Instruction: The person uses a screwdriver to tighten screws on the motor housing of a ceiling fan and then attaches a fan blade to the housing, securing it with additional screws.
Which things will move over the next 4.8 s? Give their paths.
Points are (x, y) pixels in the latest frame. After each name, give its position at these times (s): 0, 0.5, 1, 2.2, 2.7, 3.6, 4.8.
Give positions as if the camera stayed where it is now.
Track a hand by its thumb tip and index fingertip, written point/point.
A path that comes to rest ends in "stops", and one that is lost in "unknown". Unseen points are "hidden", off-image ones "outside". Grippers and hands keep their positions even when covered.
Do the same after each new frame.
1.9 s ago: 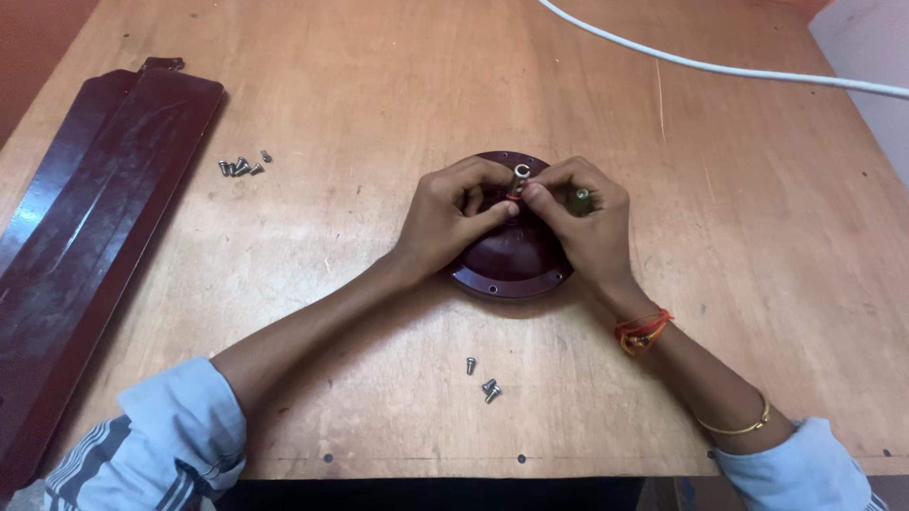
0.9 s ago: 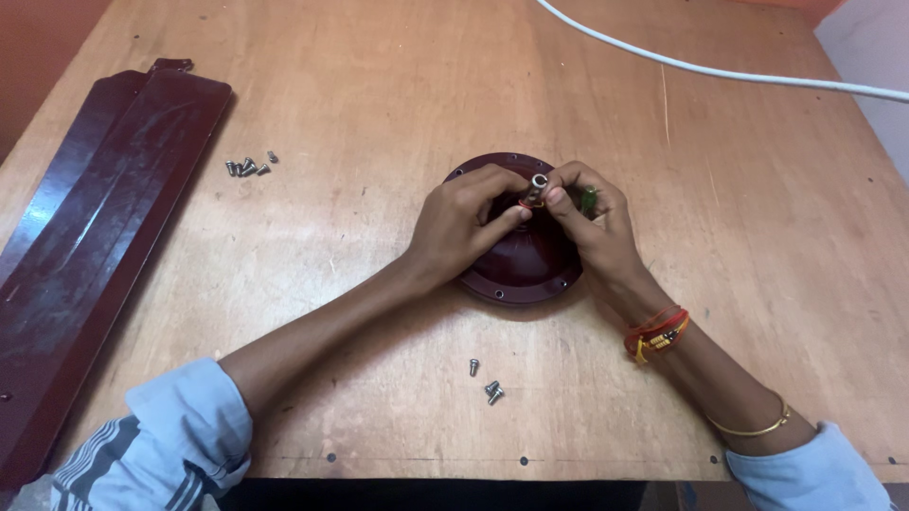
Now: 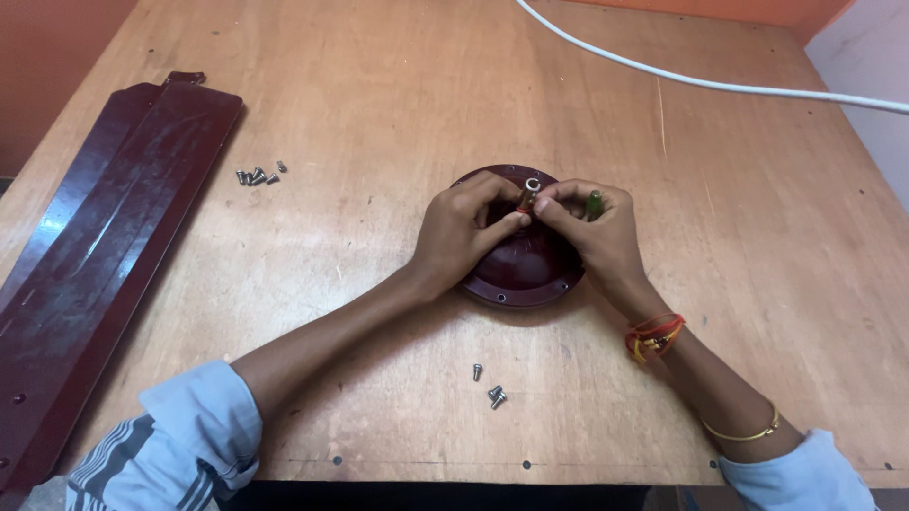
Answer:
round maroon fan motor housing: (517, 243) (514, 243) (511, 240) (502, 229) (509, 231) (514, 245) (514, 245)
green-handled screwdriver: (592, 206) (584, 206) (577, 212) (625, 185) (610, 196) (637, 179) (617, 180)
left hand: (526, 220)/(516, 202) (530, 219)/(512, 202) (531, 221)/(513, 199) (533, 269)/(538, 261) (464, 168)/(475, 175) (652, 453)/(673, 456) (481, 372)/(475, 361)
right hand: (540, 202)/(533, 202) (538, 196)/(535, 200) (543, 196)/(540, 199) (606, 170)/(599, 165) (589, 180)/(584, 177) (622, 166)/(611, 170) (598, 174)/(589, 183)

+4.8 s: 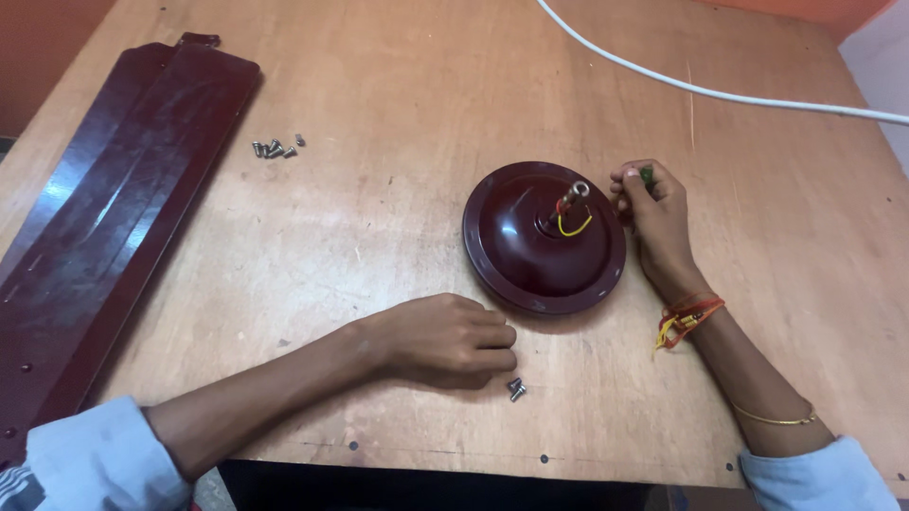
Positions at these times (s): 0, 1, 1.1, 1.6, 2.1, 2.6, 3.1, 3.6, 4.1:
round maroon fan motor housing: (544, 237) (542, 246) (536, 247) (543, 236) (615, 141) (588, 237) (515, 164) (517, 205) (548, 210)
green-handled screwdriver: (646, 177) (618, 225) (615, 229) hidden hidden hidden hidden hidden hidden
left hand: (496, 370)/(491, 358) (505, 379)/(492, 364) (507, 378)/(492, 363) (510, 375)/(503, 360) (510, 361)/(498, 352) (516, 343)/(516, 334) (501, 333)/(494, 327) (486, 311)/(488, 297) (483, 299)/(484, 287)
right hand: (628, 169)/(616, 178) (571, 220)/(564, 200) (566, 227)/(560, 212) (571, 191)/(573, 180) (644, 98)/(663, 106) (598, 187)/(609, 188) (529, 126)/(538, 122) (533, 153)/(543, 152) (547, 160)/(562, 157)

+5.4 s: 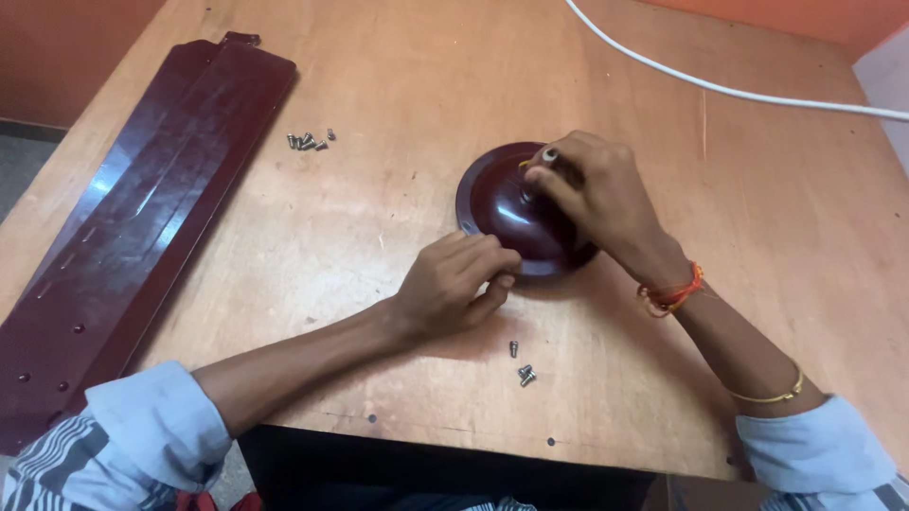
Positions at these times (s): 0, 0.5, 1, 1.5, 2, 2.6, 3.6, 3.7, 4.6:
round maroon fan motor housing: (528, 209) (542, 203) (550, 204) (551, 204) (548, 206) (545, 204) (537, 203) (537, 200) (546, 168)
green-handled screwdriver: hidden (637, 188) (642, 196) (658, 195) (651, 209) (635, 179) (596, 132) (592, 134) (622, 106)
left hand: (509, 274)/(511, 266) (501, 268)/(504, 260) (503, 263)/(510, 230) (514, 282)/(518, 233) (513, 288)/(509, 245) (477, 222)/(475, 171) (485, 228)/(479, 182) stops
right hand: (529, 172)/(538, 165) (597, 181)/(595, 155) (614, 181)/(612, 172) (640, 180)/(631, 168) (629, 191)/(621, 190) (643, 175)/(608, 138) (599, 106)/(586, 91) (596, 109)/(580, 90) (635, 73)/(621, 65)

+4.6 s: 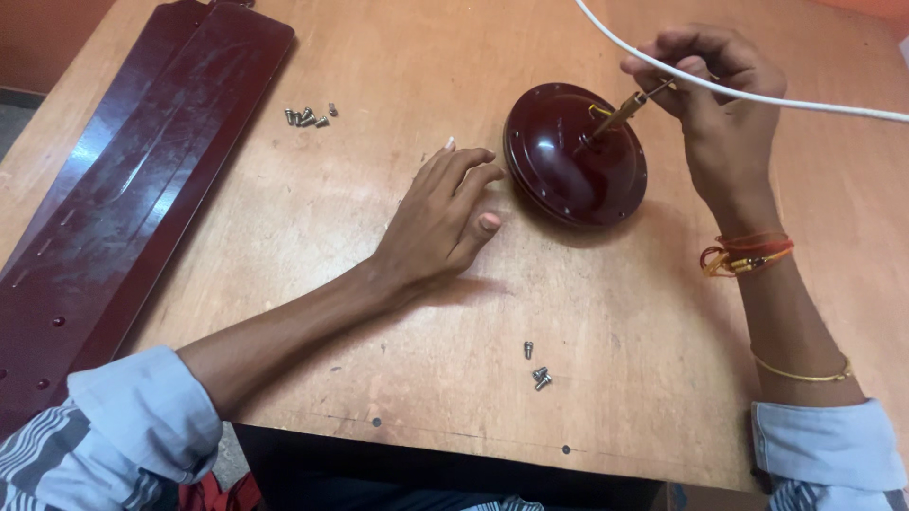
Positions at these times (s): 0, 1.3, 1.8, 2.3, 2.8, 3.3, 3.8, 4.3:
round maroon fan motor housing: (575, 155) (578, 147) (590, 150) (587, 155) (566, 163) (544, 178) (539, 205) (547, 206)
left hand: (499, 220)/(497, 173) (499, 217)/(498, 169) (505, 217)/(500, 170) (508, 213)/(499, 171) (502, 210)/(491, 150) (469, 197)/(467, 130) (458, 191)/(466, 136) (467, 191)/(471, 134)
right hand: (683, 48)/(666, 39) (650, 108)/(619, 97) (617, 150)/(583, 136) (595, 150)/(566, 136) (588, 177)/(563, 174) (642, 217)/(617, 238) (656, 177)/(657, 195) (596, 78)/(580, 74)

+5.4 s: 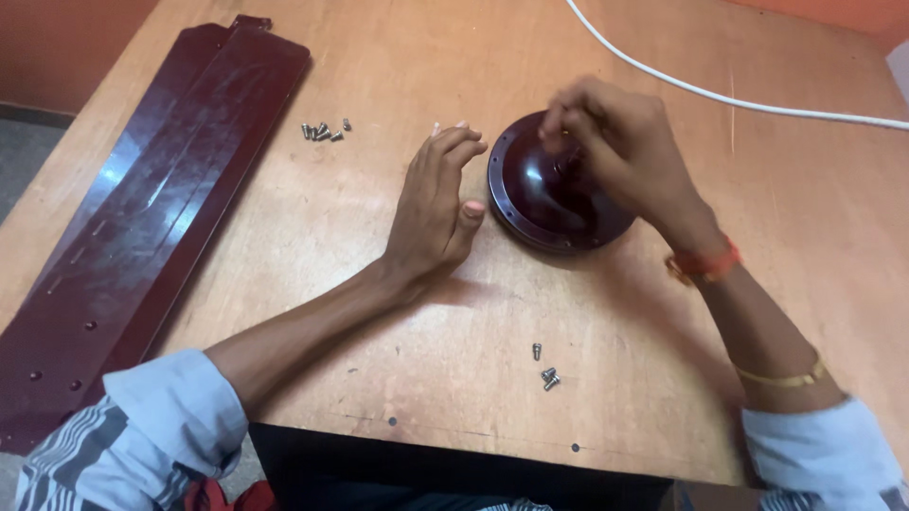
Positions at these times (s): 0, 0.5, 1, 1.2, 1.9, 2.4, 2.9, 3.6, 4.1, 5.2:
round maroon fan motor housing: (561, 182) (578, 208) (592, 206) (592, 199) (601, 200) (606, 200) (606, 200) (608, 201) (596, 193) (596, 193)
green-handled screwdriver: hidden (657, 118) (636, 126) (669, 138) (651, 104) (679, 137) (697, 114) (661, 118) (661, 118) (653, 118)
left hand: (484, 201)/(479, 144) (489, 203)/(480, 145) (491, 205)/(484, 149) (492, 204)/(486, 154) (497, 205)/(497, 169) (500, 205)/(500, 184) (500, 206)/(501, 187) (508, 209)/(503, 192) (508, 209)/(501, 187) (511, 217)/(503, 194)
right hand: (568, 118)/(558, 125) (680, 77)/(666, 94) (603, 108)/(618, 56) (640, 120)/(627, 94) (806, 105)/(681, 79) (794, 99)/(801, 91) (760, 114)/(814, 104) (645, 152)/(611, 135) (667, 293)/(644, 332) (646, 157)/(636, 121)

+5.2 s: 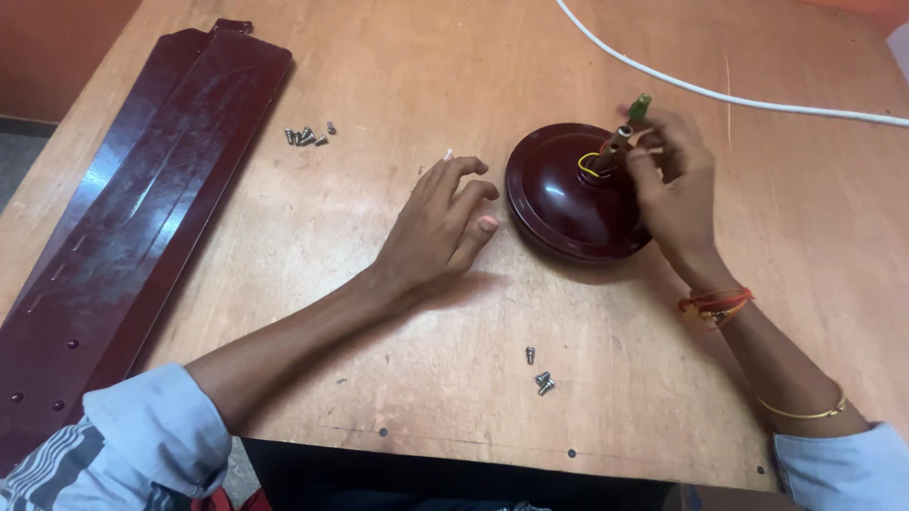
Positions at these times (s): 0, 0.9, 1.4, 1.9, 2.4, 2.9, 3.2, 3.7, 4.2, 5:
green-handled screwdriver: (636, 114) (631, 259) (608, 255) (642, 237) (656, 219) (667, 207) (692, 175) (650, 221) (631, 231) (729, 162)
left hand: (497, 217)/(489, 193) (528, 332)/(532, 308) (518, 361)/(525, 342) (517, 339)/(520, 334) (516, 328)/(520, 322) stops
right hand: (634, 151)/(622, 114) (641, 253)/(628, 233) (598, 261)/(601, 230) (630, 239)/(641, 220) (643, 218)/(649, 203) (661, 208)/(666, 194) (680, 172)/(687, 159) (639, 224)/(651, 206) (622, 232)/(631, 215) (720, 158)/(730, 156)

